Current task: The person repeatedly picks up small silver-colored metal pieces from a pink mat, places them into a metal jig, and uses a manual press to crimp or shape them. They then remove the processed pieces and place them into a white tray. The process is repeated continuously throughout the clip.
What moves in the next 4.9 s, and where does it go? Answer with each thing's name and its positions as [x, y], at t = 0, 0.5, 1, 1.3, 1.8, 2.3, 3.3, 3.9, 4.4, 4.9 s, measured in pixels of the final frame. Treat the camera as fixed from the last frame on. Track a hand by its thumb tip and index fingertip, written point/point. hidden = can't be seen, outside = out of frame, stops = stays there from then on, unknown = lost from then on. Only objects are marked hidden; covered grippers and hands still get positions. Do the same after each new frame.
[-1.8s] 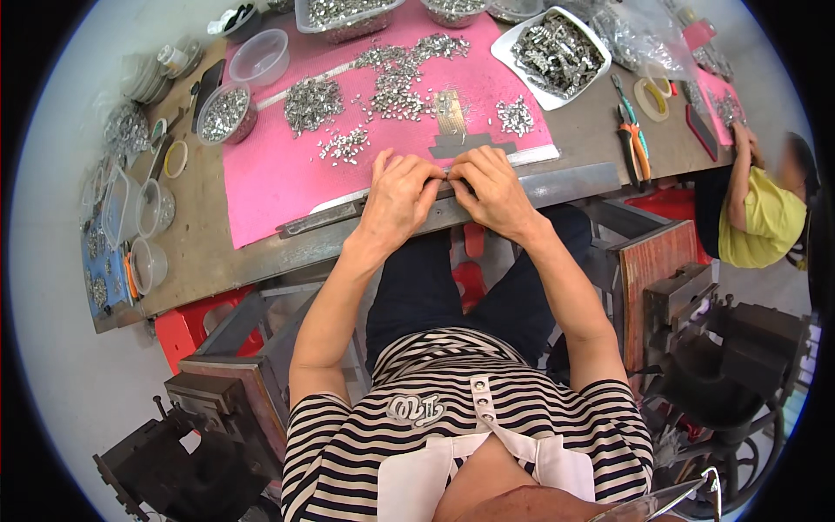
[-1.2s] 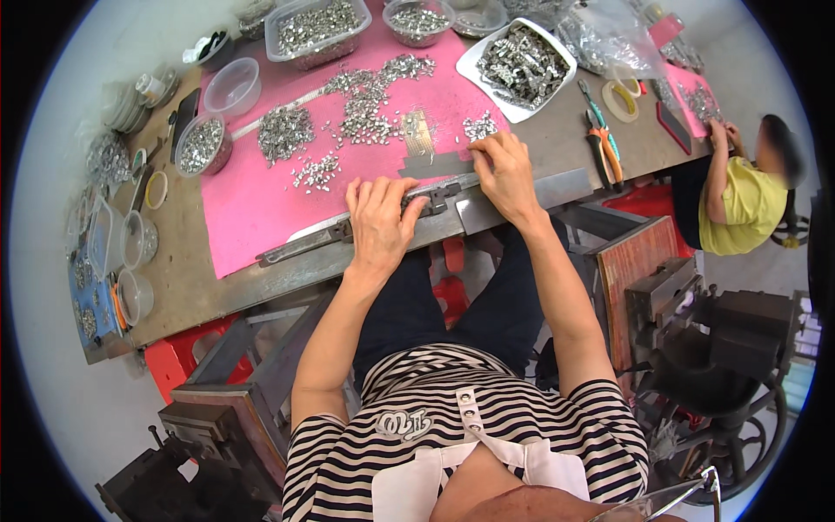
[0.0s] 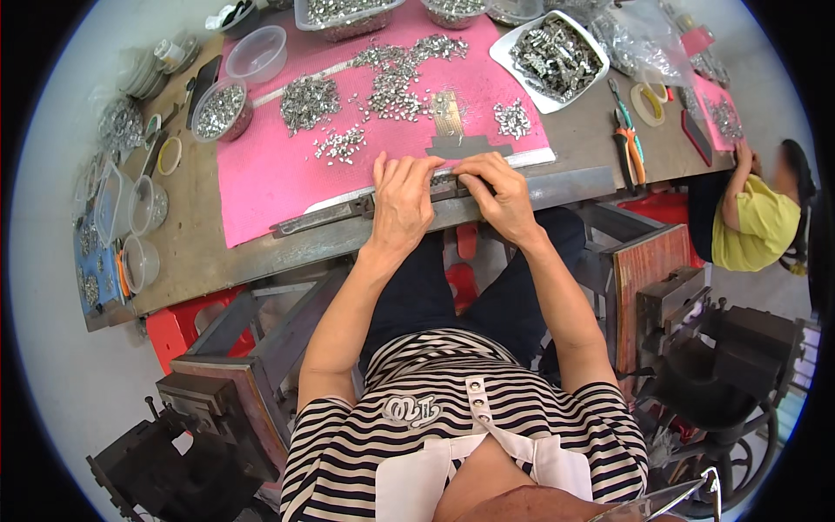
small silver metal link: hidden hidden hidden hidden [478, 128] [448, 173] hidden hidden hidden hidden
left hand: [429, 173]/[437, 161] [450, 180]/[439, 162] [410, 186]/[414, 176] [409, 188]/[415, 177] [411, 190]/[417, 178] [411, 187]/[418, 177] [359, 181]/[359, 167] unknown
right hand: [461, 178]/[460, 171] [506, 137]/[506, 132] [480, 152]/[480, 147] [494, 142]/[493, 136] [485, 134]/[481, 128] [455, 176]/[459, 169] [451, 182]/[450, 168] [382, 155]/[363, 134] [416, 162]/[400, 152] [380, 166]/[376, 160]

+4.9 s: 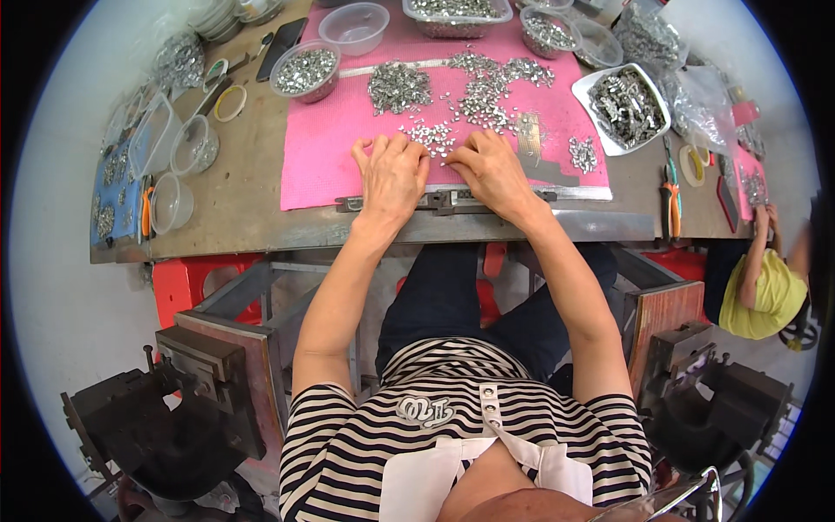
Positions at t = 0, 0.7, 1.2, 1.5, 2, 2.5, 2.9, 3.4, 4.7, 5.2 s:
tiny silver metal piece: [444, 162] [457, 163] [470, 165] [468, 164] [475, 183] hidden hidden hidden hidden hidden
left hand: [424, 158]/[421, 154] [456, 198]/[456, 192] [438, 163]/[437, 156] [448, 182]/[450, 177] [460, 198]/[460, 191] [402, 164]/[402, 157] [411, 153]/[413, 148] [404, 154]/[399, 149] [476, 198]/[476, 190] [469, 193]/[468, 188]
right hand: [456, 166]/[452, 160] [465, 167]/[463, 161] [474, 168]/[476, 161] [473, 167]/[475, 162] [480, 188]/[484, 181] [479, 196]/[481, 191] [448, 157]/[448, 151] [486, 184]/[488, 179] [493, 183]/[497, 176] [495, 202]/[494, 194]

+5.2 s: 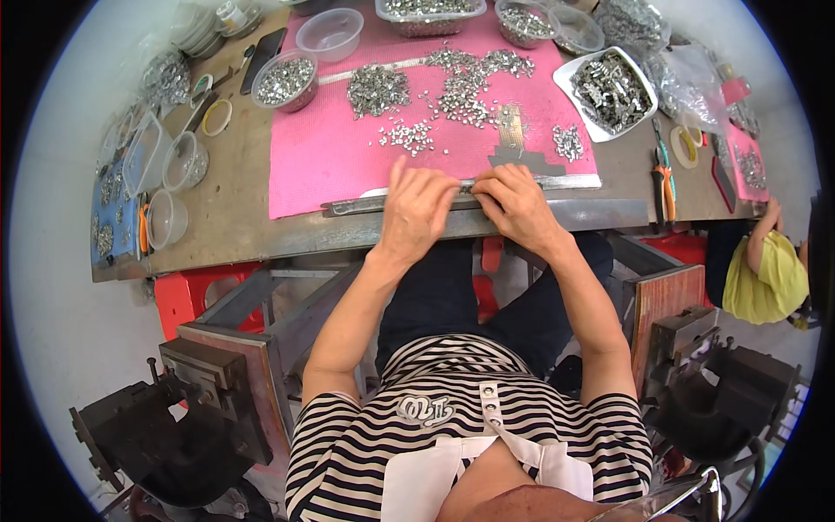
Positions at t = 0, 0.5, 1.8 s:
left hand: [454, 190]/[452, 184] [414, 153]/[405, 153] [416, 150]/[408, 146]
right hand: [480, 196]/[479, 189] [432, 137]/[434, 132] [465, 164]/[463, 158]

